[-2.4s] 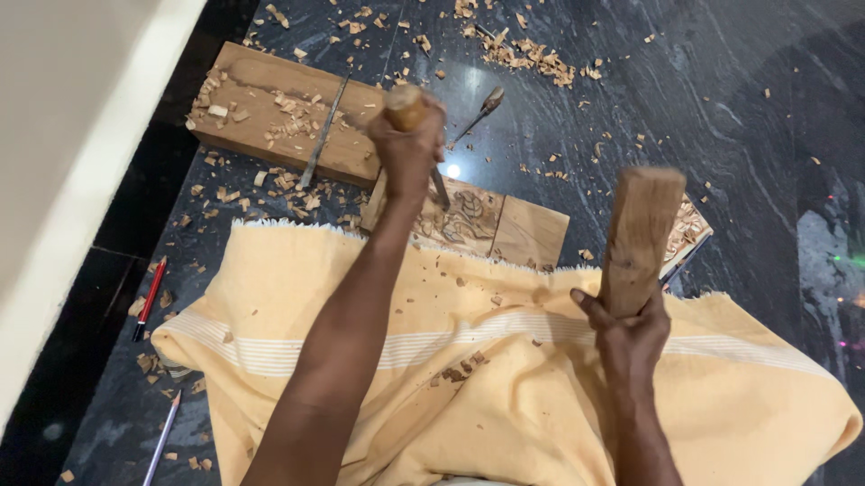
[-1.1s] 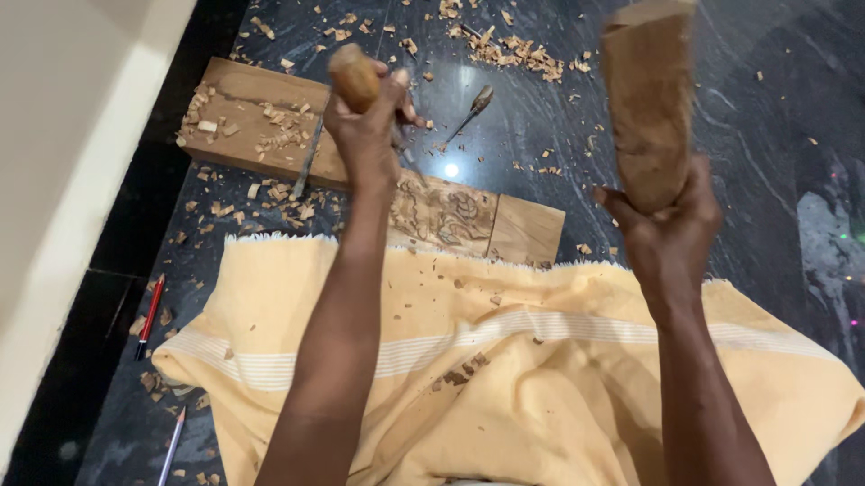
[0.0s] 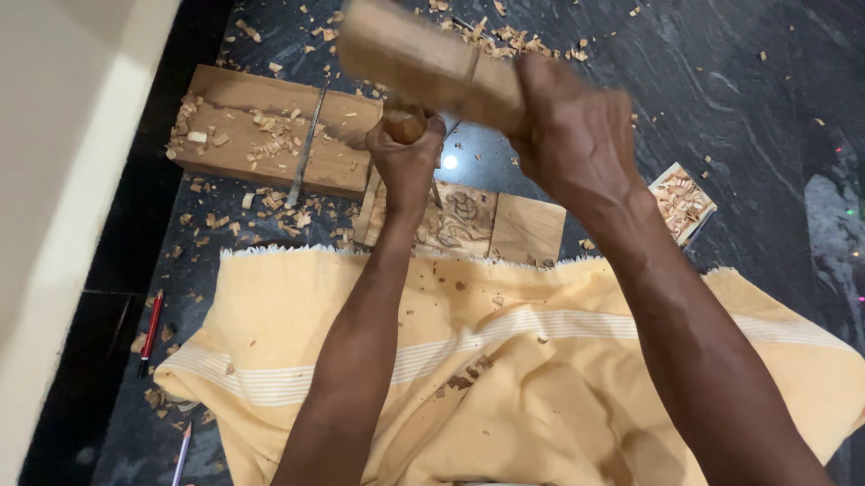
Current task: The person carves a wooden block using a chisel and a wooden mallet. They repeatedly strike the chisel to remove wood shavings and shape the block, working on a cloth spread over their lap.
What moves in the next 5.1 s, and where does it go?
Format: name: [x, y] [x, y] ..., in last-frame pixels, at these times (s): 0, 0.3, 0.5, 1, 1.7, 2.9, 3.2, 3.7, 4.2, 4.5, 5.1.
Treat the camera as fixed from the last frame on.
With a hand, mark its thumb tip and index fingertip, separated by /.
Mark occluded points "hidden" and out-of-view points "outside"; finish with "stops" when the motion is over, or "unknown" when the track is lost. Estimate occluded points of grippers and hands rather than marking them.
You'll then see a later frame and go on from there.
wooden-handled chisel: [420, 159] [383, 146] [384, 142] [382, 135] [375, 147] [377, 152] [387, 141] [521, 160] [408, 146] [389, 144] [364, 150]
wooden mallet: [453, 74] [588, 171] [593, 253] [593, 216] [588, 218] [593, 243] [594, 245] [589, 247] [586, 246] [584, 244] [578, 239]
left hand: [438, 120]/[429, 113] [370, 97]/[369, 101] [358, 83]/[370, 98] [347, 78]/[357, 84] [317, 84]/[346, 98] [336, 87]/[347, 100] [358, 81]/[370, 90] [595, 136]/[575, 114] [424, 75]/[404, 69] [366, 75]/[376, 90] [339, 77]/[347, 100]
right hand: [518, 126]/[532, 89] [563, 231]/[604, 184] [562, 284]/[569, 280] [553, 235]/[560, 244] [555, 237]/[565, 245] [563, 266]/[566, 264] [564, 265]/[566, 268] [557, 266]/[562, 269] [559, 265]/[560, 270] [560, 264]/[560, 270] [545, 260]/[549, 263]

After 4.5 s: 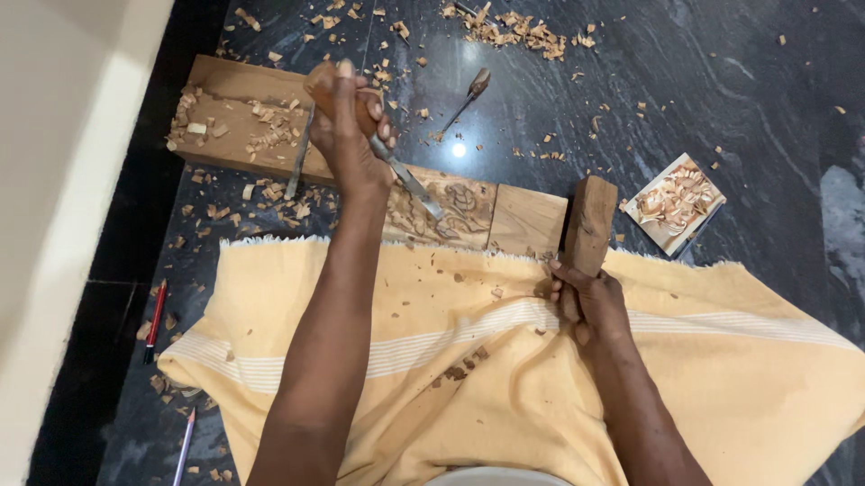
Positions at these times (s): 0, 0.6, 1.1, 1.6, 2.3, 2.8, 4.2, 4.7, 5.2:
wooden-handled chisel: [377, 146] [352, 152] [359, 153] [377, 156] [373, 152] [361, 157] [353, 164] stops
wooden mallet: [585, 244] [587, 239] [600, 227] [590, 226] [595, 216] [591, 219] [550, 207] [517, 235] [538, 241]
small card with floral carving design: [674, 203] [674, 203] [674, 203] [674, 203] [674, 203] [674, 203] [674, 203] [674, 203] [635, 188]
left hand: [350, 76]/[362, 90] [322, 78]/[333, 101] [311, 75]/[332, 96] [361, 85]/[362, 101] [344, 86]/[352, 101] [333, 101]/[344, 122] [320, 105]/[335, 126] [319, 106]/[339, 128] [313, 109]/[330, 130]
right hand: [559, 265]/[560, 271] [544, 261]/[549, 264] [560, 262]/[575, 251] [558, 251]/[565, 259] [549, 241]/[554, 236] [545, 241]/[557, 239] [519, 254]/[544, 236] [503, 271]/[528, 267] [558, 224]/[568, 196]

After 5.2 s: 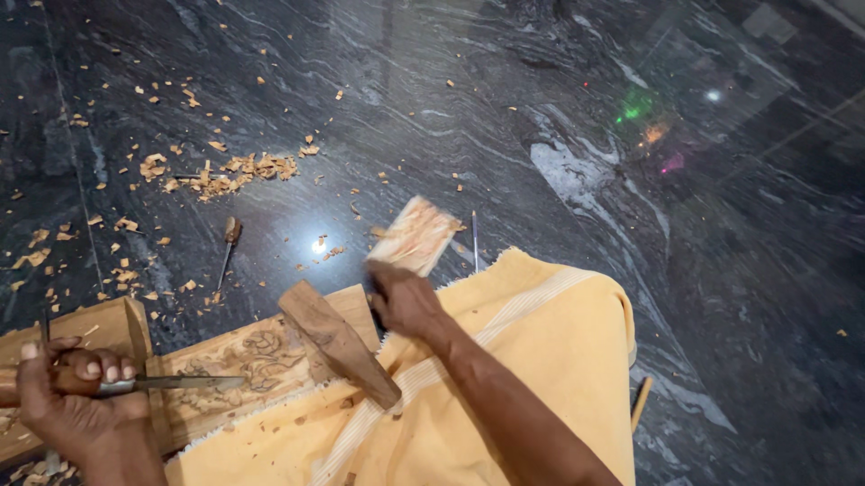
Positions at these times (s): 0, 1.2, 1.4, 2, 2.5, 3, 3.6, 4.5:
wooden-handled chisel: [118, 385] [136, 379] [131, 378] [131, 363] [132, 363] [128, 364] [119, 367] [101, 375]
wooden mallet: [339, 344] [339, 344] [339, 344] [350, 327] stops
small card with floral carving design: [415, 240] [424, 233] [426, 231] [433, 226] stops
left hand: [31, 359]/[71, 364] [55, 342]/[84, 348] [44, 346]/[82, 349] [41, 331]/[79, 331] [41, 330]/[80, 336] [38, 333]/[74, 337] [21, 339]/[63, 341] outside/[41, 360]
right hand: [376, 301]/[377, 270] [415, 262]/[447, 236] [438, 246]/[458, 233] [355, 354]/[360, 307] [354, 359]/[368, 307] [358, 367]/[372, 315] [361, 364]/[375, 322] [355, 363]/[370, 322]

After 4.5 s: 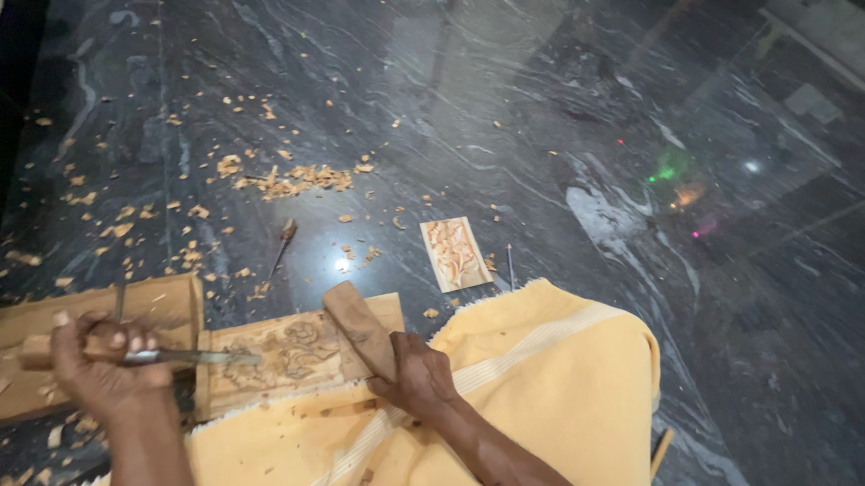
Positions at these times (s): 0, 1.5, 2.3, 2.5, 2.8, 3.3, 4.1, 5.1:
wooden-handled chisel: [141, 356] [96, 358] [330, 301] [314, 299] [312, 300] [314, 296] [319, 300] [311, 301]
wooden mallet: [370, 343] [406, 338] [424, 342] [425, 335] [468, 290] [422, 266] [496, 233] [479, 233]
left hand: [54, 321]/[94, 334] [9, 336]/[29, 345] [371, 288]/[364, 283] [368, 286]/[346, 275] [364, 283]/[344, 273] [349, 288]/[344, 273] [360, 292]/[355, 274] [339, 292]/[344, 281]
right hand: [371, 383]/[391, 345] [390, 389]/[414, 350] [401, 386]/[420, 362] [412, 381]/[424, 354] [436, 345]/[446, 324] [392, 316]/[413, 298] [437, 286]/[462, 264] [420, 287]/[428, 298]

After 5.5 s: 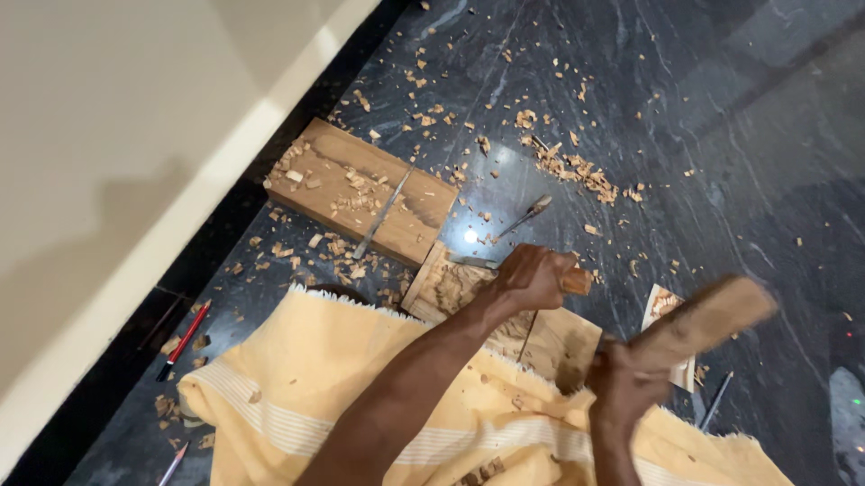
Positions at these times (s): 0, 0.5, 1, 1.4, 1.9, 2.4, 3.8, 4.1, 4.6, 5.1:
wooden-handled chisel: [519, 270] [530, 273] [522, 253] [520, 258] [540, 283] [525, 255] [523, 258] [519, 264] [533, 280] [514, 261]
wooden mallet: [689, 332] [708, 337] [623, 294] [668, 307] [676, 329] [751, 326] [621, 277] [643, 294] [693, 332] [696, 322]
left hand: [554, 279]/[563, 271] [570, 290]/[580, 288] [560, 266]/[575, 253] [553, 269]/[571, 253] [585, 306]/[583, 291] [577, 263]/[574, 244] [566, 253]/[582, 239] [560, 272]/[574, 252] [602, 299]/[576, 297] [586, 266]/[561, 250]
right hand: [611, 333]/[609, 351] [641, 362]/[682, 353] [585, 336]/[617, 319] [597, 326]/[604, 336] [612, 346]/[645, 346] [660, 343]/[698, 344] [598, 320]/[620, 295] [602, 333]/[612, 324] [627, 357]/[659, 353] [623, 355]/[655, 354]

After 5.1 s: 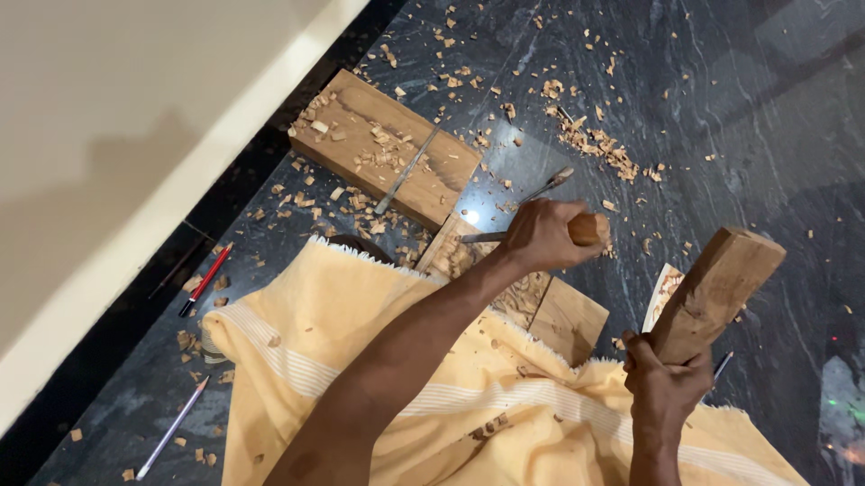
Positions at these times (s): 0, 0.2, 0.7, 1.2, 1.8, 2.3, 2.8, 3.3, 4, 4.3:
wooden-handled chisel: [532, 235] [532, 240] [528, 252] [531, 257] [527, 249] [519, 250] [528, 242] [527, 248] [516, 249] [534, 253]
wooden mallet: [708, 305] [744, 304] [619, 294] [700, 319] [653, 291] [617, 303] [802, 366] [690, 300] [621, 305] [684, 309]
left hand: [604, 244]/[581, 227] [591, 253]/[577, 249] [558, 271]/[573, 261] [569, 273]/[576, 265] [560, 264]/[575, 259] [552, 269]/[570, 256] [574, 251]/[577, 239] [563, 259]/[575, 251] [549, 265]/[566, 257] [570, 268]/[576, 268]
right hand: [632, 333]/[663, 335] [648, 327]/[681, 329] [582, 331]/[606, 313] [624, 334]/[652, 338] [595, 321]/[620, 314] [577, 335]/[604, 320] [715, 349]/[763, 356] [600, 319]/[611, 323] [572, 337]/[590, 326] [612, 334]/[636, 335]

